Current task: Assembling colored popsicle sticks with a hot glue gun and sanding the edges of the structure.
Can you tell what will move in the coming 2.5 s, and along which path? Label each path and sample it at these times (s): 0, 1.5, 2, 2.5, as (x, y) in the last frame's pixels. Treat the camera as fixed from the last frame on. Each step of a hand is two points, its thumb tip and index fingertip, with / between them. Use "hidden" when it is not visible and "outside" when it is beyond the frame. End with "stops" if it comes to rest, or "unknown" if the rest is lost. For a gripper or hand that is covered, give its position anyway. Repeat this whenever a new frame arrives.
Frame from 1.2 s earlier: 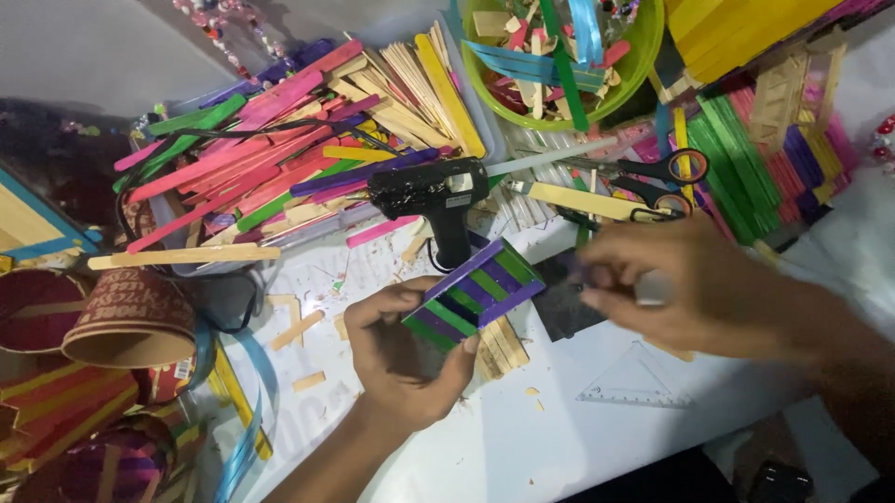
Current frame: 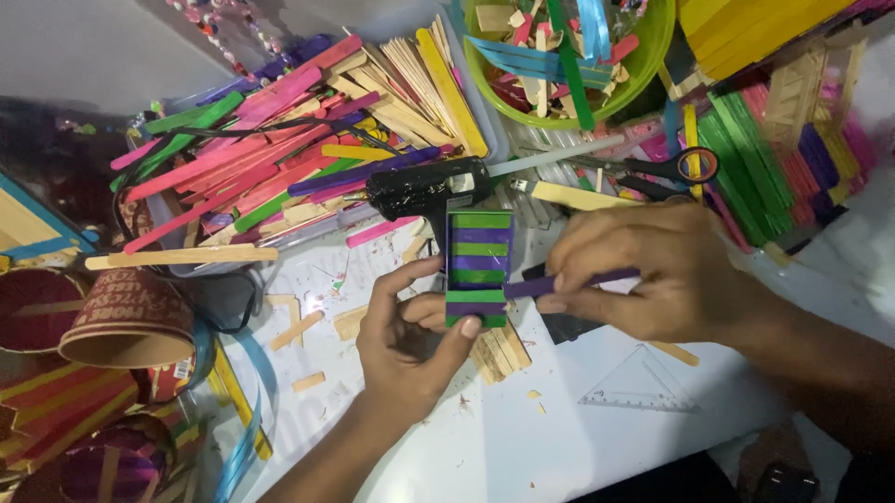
purple popsicle stick: (566, 282) (504, 289) stops
left hand: (474, 324)/(438, 265) (489, 328)/(465, 270) stops
right hand: (540, 311)/(563, 283) (511, 301)/(511, 276) (509, 305)/(509, 278) (516, 291)/(507, 284)

